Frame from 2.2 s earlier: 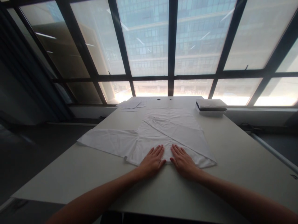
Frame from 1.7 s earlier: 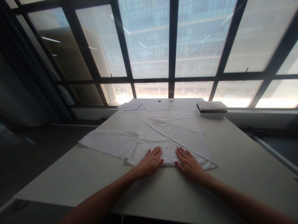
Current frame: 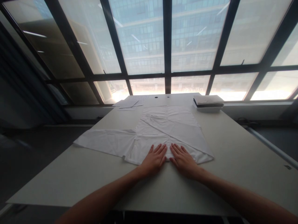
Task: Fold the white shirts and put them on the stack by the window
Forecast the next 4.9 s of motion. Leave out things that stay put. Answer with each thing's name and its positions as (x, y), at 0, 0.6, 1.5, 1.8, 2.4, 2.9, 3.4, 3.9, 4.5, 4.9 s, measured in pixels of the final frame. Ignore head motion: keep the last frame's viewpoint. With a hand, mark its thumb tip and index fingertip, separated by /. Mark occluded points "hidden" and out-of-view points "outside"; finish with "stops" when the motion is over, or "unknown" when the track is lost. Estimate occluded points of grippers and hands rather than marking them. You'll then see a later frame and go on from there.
left hand: (166, 157)/(168, 147) (162, 152)/(163, 143) (163, 154)/(161, 145) (156, 146)/(158, 140) unknown
right hand: (170, 158)/(169, 147) (180, 155)/(173, 143) (184, 155)/(180, 144) (180, 153)/(174, 140) (174, 158)/(174, 146) (194, 167)/(194, 153) (177, 155)/(177, 144) (163, 152)/(161, 142) (163, 153)/(159, 145) (163, 154)/(160, 145)

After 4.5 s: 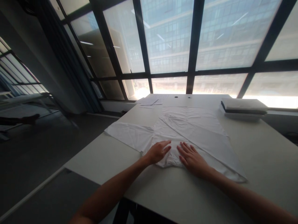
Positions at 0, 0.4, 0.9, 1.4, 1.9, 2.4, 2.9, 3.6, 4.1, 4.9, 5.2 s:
left hand: (172, 147)/(173, 142) (136, 128)/(134, 123) (118, 134)/(118, 129) (133, 121)/(134, 117) (153, 128)/(154, 125) (145, 125)/(143, 121) (171, 116)/(173, 110) (153, 128)/(156, 126) (157, 141)/(160, 134) (161, 136)/(161, 130) (162, 138)/(162, 131)
right hand: (180, 157)/(177, 147) (180, 157)/(178, 147) (181, 158)/(178, 148) (181, 157)/(178, 148) (182, 157)/(179, 148) (169, 136)/(166, 132) (175, 121)/(175, 120) (208, 104)/(206, 106) (210, 109)/(210, 109) (214, 120)/(217, 118) (215, 116)/(218, 111)

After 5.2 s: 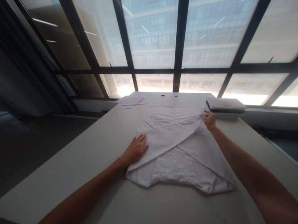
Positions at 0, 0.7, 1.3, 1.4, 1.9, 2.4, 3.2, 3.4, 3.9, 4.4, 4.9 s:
left hand: (147, 145)/(147, 136) (144, 137)/(143, 131) (148, 163)/(155, 150) (146, 166)/(154, 154) (143, 130)/(144, 128) (140, 131)/(142, 129) (157, 147)/(160, 138) (157, 147)/(159, 136) (157, 147)/(159, 137) (152, 141)/(151, 133) (153, 142)/(151, 133)
right hand: (202, 116)/(204, 112) (190, 120)/(190, 116) (189, 125)/(190, 121) (189, 126)/(190, 121) (191, 125)/(193, 120) (192, 123)/(194, 120) (170, 129)/(169, 123) (161, 137)/(159, 130) (186, 123)/(187, 119) (152, 139)/(150, 131) (185, 125)/(185, 120)

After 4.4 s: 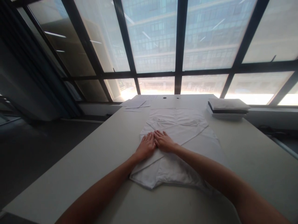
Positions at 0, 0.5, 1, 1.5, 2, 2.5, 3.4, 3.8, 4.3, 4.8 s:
left hand: (155, 142)/(154, 134) (156, 144)/(154, 135) (151, 139)/(147, 131) (152, 138)/(152, 129) (157, 161)/(162, 149) (150, 172)/(156, 158) unknown
right hand: (155, 140)/(153, 133) (187, 126)/(187, 121) (191, 126)/(191, 121) (192, 126)/(191, 121) (192, 126)/(191, 121) (191, 126)/(191, 121) (187, 126)/(186, 119) (159, 139)/(158, 131) (181, 129)/(181, 124) (186, 128)/(186, 123)

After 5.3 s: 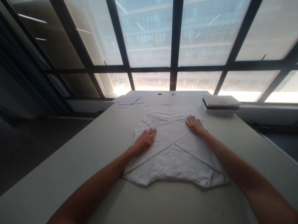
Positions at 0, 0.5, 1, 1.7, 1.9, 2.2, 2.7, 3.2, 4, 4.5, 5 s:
white long-sleeved shirt: (172, 133) (172, 133) (172, 133) (172, 133) (172, 133) (172, 133) (172, 133) (169, 139) (167, 139) (167, 139) (164, 137)
left hand: (154, 138)/(158, 132) (154, 139)/(158, 133) (142, 132)/(142, 127) (151, 141)/(155, 134) (150, 141)/(154, 134) (149, 140)/(154, 133) (149, 143)/(152, 136) (153, 155)/(153, 145) (151, 122)/(152, 119) (147, 123)/(147, 119) (138, 130)/(132, 124)
right hand: (186, 122)/(187, 117) (192, 121)/(193, 117) (192, 121)/(193, 117) (192, 121)/(193, 117) (191, 121)/(193, 117) (192, 122)/(190, 116) (172, 143)/(176, 132) (176, 138)/(182, 130) (177, 140)/(180, 132) (176, 140)/(178, 131) (174, 135)/(172, 127)

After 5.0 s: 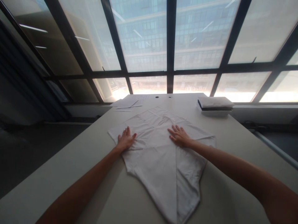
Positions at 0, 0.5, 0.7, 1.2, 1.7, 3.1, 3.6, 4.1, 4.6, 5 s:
left hand: (135, 133)/(129, 127) (152, 157)/(158, 146) (155, 165)/(163, 154) (181, 165)/(182, 150) (166, 143)/(166, 135) (117, 156)/(122, 146) (98, 173)/(106, 160) (99, 166)/(107, 161) (99, 165)/(106, 164) (99, 164)/(106, 158)
right hand: (170, 136)/(168, 129) (169, 132)/(167, 126) (165, 141)/(163, 134) (172, 140)/(171, 133) (174, 139)/(175, 132) (199, 165)/(189, 156) (213, 179)/(204, 172) (218, 173)/(204, 169) (218, 173)/(210, 171) (220, 168)/(215, 165)

